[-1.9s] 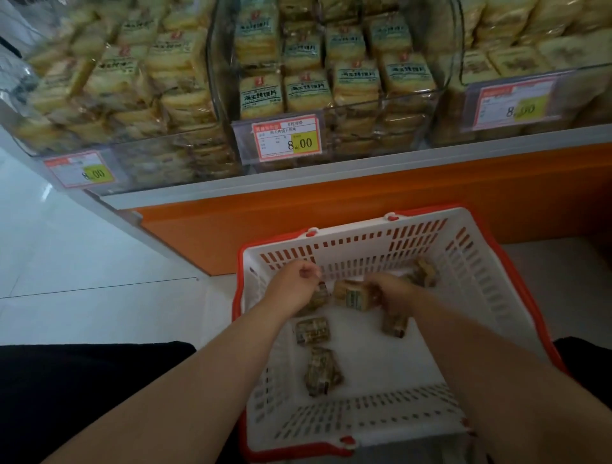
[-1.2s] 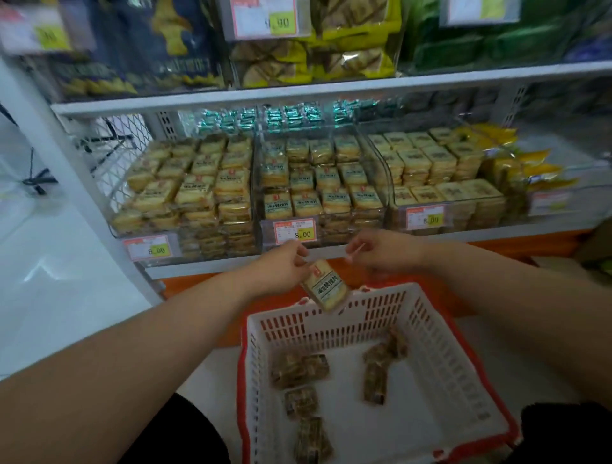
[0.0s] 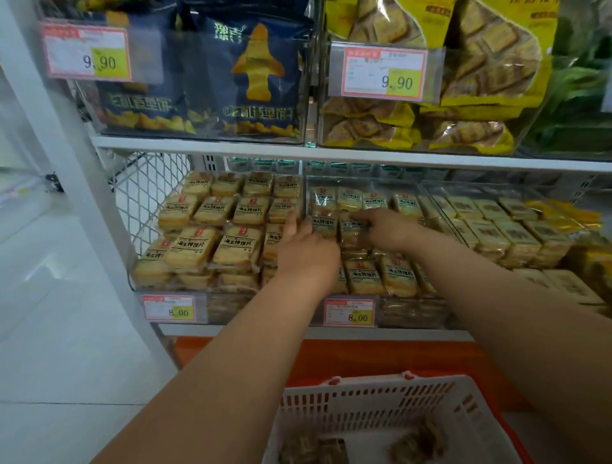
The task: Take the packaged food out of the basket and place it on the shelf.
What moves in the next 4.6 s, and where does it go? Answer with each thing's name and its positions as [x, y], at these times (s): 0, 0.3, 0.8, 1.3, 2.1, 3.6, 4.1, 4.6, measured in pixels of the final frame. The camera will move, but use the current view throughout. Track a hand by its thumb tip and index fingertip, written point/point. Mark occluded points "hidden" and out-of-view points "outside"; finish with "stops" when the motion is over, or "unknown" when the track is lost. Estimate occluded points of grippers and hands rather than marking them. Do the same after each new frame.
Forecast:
wrapped toast cracker packet: outside outside outside outside [387, 444] [386, 230] [385, 228] [392, 235]
left hand: [332, 259]/[327, 248] [337, 256]/[333, 248] [409, 343]/[404, 353] outside [387, 440]/[377, 420] [375, 258]/[366, 231] [382, 265]/[366, 231] [395, 249]/[384, 225]
right hand: [355, 240]/[350, 211] [351, 240]/[365, 212] [437, 298]/[435, 288] outside [388, 437]/[362, 415] [384, 231]/[390, 223] [403, 244]/[393, 217] [412, 256]/[400, 217]

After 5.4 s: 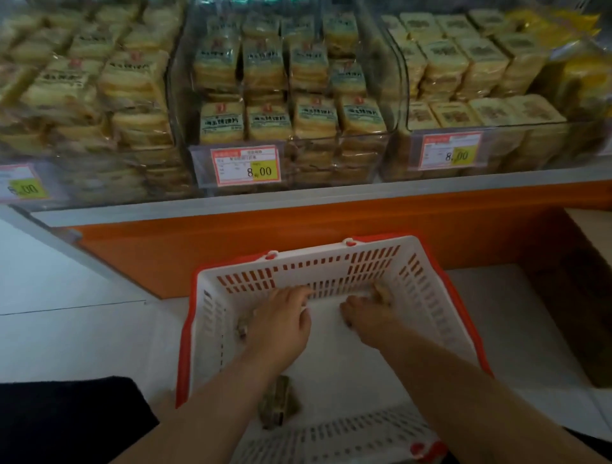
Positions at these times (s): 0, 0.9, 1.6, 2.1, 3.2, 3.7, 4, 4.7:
wrapped toast cracker packet: [352, 312] [320, 265] outside [356, 52] [353, 59] stops
wrapped toast cracker packet: [382, 294] [382, 294] [382, 294] [382, 294] hidden [368, 303] [338, 303] [267, 228]
left hand: [310, 301]/[312, 285] [338, 291]/[312, 207] [367, 20]/outside [365, 76]/[355, 33] [325, 298]/[328, 295] [308, 293]/[320, 288] [307, 297]/[312, 283] [268, 238]/[269, 202]
right hand: [356, 322]/[350, 307] [323, 239]/[302, 250] [402, 79]/[388, 48] [409, 92]/[391, 69] [372, 301]/[374, 287] [371, 294]/[369, 295] [345, 295]/[349, 282] [280, 280]/[290, 210]

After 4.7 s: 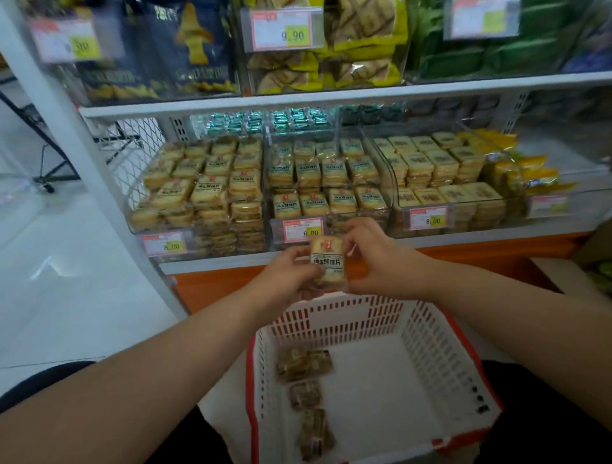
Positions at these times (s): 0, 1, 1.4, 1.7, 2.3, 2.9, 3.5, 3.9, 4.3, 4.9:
wrapped toast cracker packet: [327, 261] [288, 197] stops
wrapped toast cracker packet: [314, 431] [314, 431] [314, 431] [314, 431] [314, 431] [314, 431] [311, 432] [328, 376] [342, 309] [344, 194]
left hand: [325, 269]/[322, 251] [275, 199]/[280, 185] [307, 174]/[311, 153] [322, 172]/[316, 154] [316, 177]/[318, 160] [334, 259]/[338, 257] [305, 340]/[311, 344] [305, 331]/[311, 331] [323, 294]/[323, 285] [340, 204]/[332, 202]
right hand: [336, 288]/[339, 251] [292, 214]/[287, 190] [341, 168]/[340, 149] [332, 182]/[336, 159] [342, 186]/[333, 156] [350, 275]/[341, 271] [302, 440]/[303, 429] [327, 365]/[314, 374] [353, 272]/[319, 302] [351, 198]/[348, 199]

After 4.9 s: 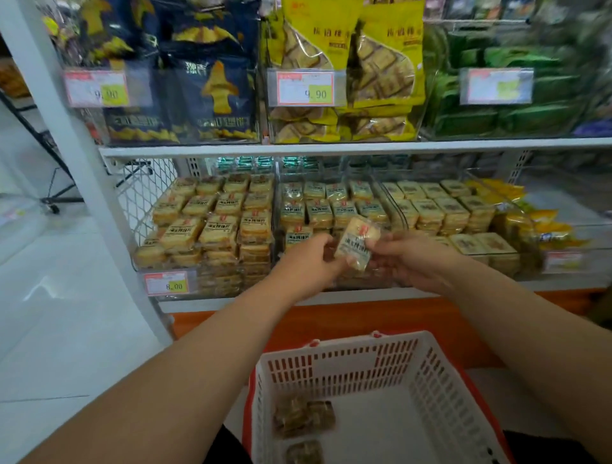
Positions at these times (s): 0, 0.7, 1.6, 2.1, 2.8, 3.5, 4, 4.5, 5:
wrapped toast cracker packet: [357, 242] [321, 237] [322, 239] stops
wrapped toast cracker packet: outside outside outside outside outside [318, 418] [360, 365] [375, 224] [356, 230]
left hand: [353, 253]/[344, 249] [311, 247]/[311, 219] [317, 245]/[318, 219] [308, 315]/[309, 317] [275, 416]/[277, 410] [325, 432]/[319, 412] [345, 365]/[348, 343] [337, 241]/[338, 222] [333, 247]/[332, 223]
right hand: [364, 247]/[360, 246] [323, 226]/[334, 212] [324, 240]/[329, 228] [346, 330]/[346, 322] outside [319, 404]/[318, 426] [366, 328]/[360, 325] [380, 230]/[385, 221] [367, 228]/[374, 221]

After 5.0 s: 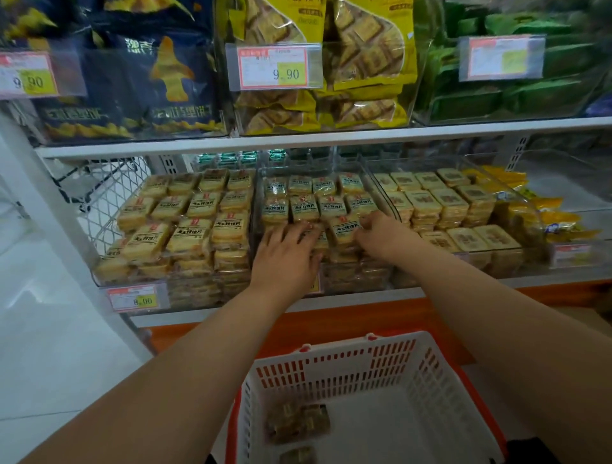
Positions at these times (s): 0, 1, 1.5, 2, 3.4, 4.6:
wrapped toast cracker packet: [283, 420] [283, 420] [283, 420] hidden [329, 391] [95, 228]
left hand: [319, 249]/[318, 221] [312, 253]/[330, 222] [327, 245]/[331, 219] [309, 386]/[310, 365] [326, 356]/[340, 373] [45, 211]/[57, 213]
right hand: [356, 226]/[365, 218] [342, 240]/[342, 222] [363, 236]/[364, 215] [333, 391]/[327, 378] [346, 395]/[333, 344] [104, 254]/[119, 225]

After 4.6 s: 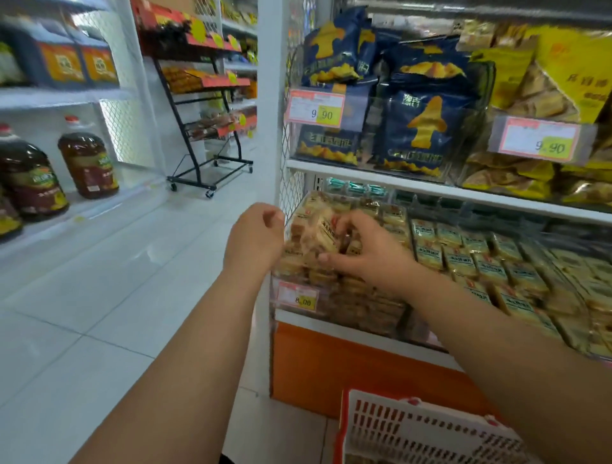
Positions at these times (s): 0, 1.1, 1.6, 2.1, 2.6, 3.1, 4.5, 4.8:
wrapped toast cracker packet: [318, 234] [300, 239] stops
wrapped toast cracker packet: outside outside outside outside outside outside [594, 310] [559, 311]
left hand: [279, 209]/[283, 212] [308, 266]/[304, 243] [315, 252]/[320, 233] [413, 449]/[408, 428] outside/[377, 451] [400, 462]/[393, 442] [532, 305]/[527, 287] [511, 313]/[514, 288]
right hand: [319, 258]/[333, 237] [314, 264]/[319, 231] [333, 270]/[342, 229] [426, 439]/[425, 438] outside outside [596, 336]/[587, 291] [565, 324]/[549, 288]

